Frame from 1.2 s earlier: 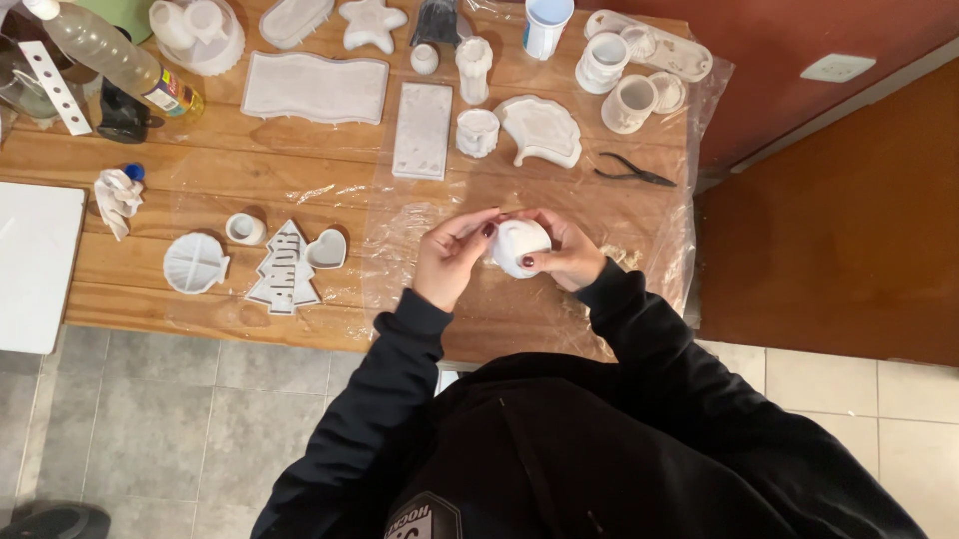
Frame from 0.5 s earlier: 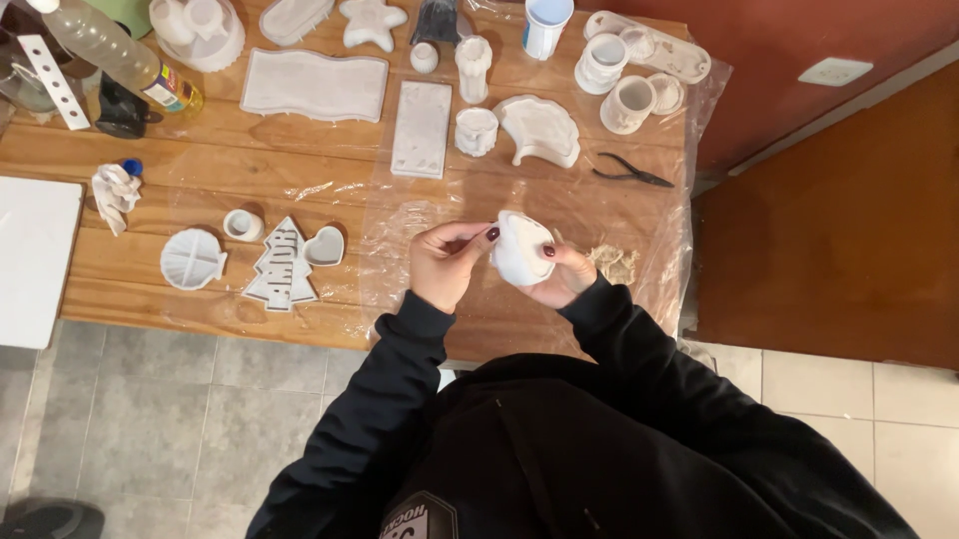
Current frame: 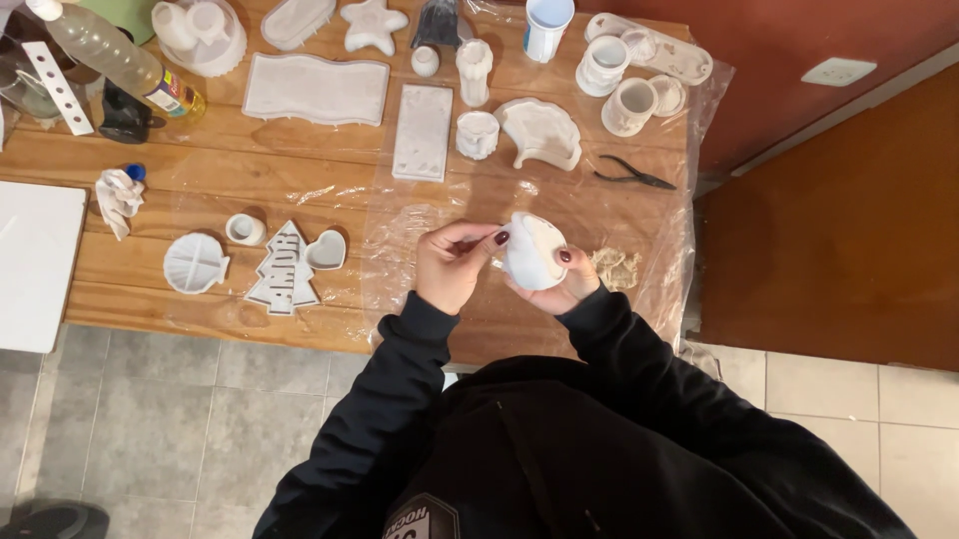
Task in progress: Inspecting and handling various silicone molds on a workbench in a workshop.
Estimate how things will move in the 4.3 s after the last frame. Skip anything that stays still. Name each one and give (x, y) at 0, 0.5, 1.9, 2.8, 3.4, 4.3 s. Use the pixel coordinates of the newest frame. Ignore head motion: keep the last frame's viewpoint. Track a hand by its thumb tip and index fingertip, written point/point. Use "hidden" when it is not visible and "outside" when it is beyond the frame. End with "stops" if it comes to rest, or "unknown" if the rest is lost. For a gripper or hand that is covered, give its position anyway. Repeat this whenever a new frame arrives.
white silicone mold with plaster cast inside: (532, 252) (532, 256) (507, 237) (513, 246) stops
left hand: (502, 239)/(499, 229) (496, 245)/(497, 235) (497, 244)/(488, 224) (492, 244)/(492, 229) (483, 256)/(479, 242) (482, 241)/(478, 234)
right hand: (562, 253)/(519, 221) (561, 259)/(515, 222) (527, 242)/(529, 218) (538, 234)/(540, 231) (543, 232)/(547, 230) (538, 230)/(534, 229)

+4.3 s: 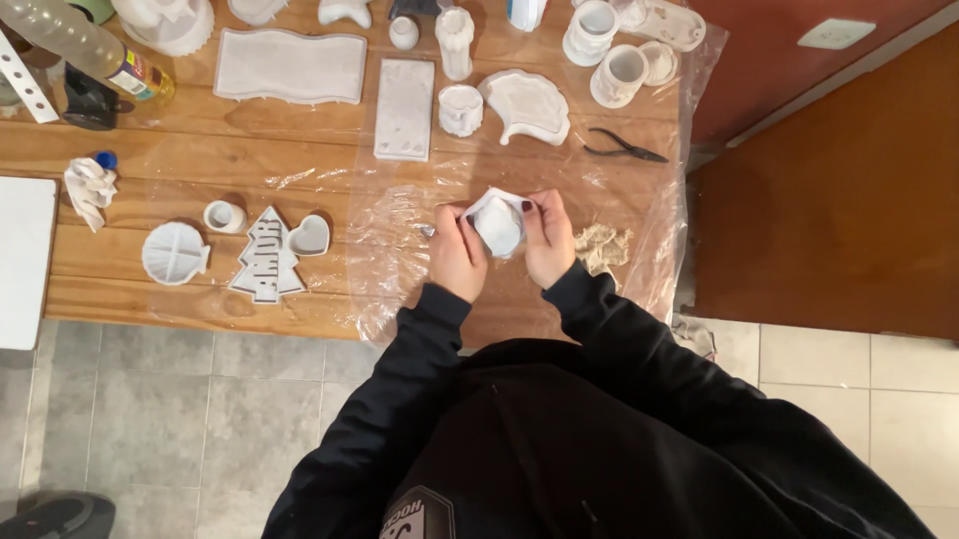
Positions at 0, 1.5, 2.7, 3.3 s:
white silicone mold with plaster cast inside: (496, 223) (508, 248) (489, 204) (488, 240)
left hand: (467, 219)/(463, 212) (477, 235)/(487, 223) (470, 210)/(469, 205) (473, 219)/(468, 228)
right hand: (525, 206)/(521, 205) (551, 219)/(537, 214) (496, 241)/(508, 171) (515, 247)/(498, 224)

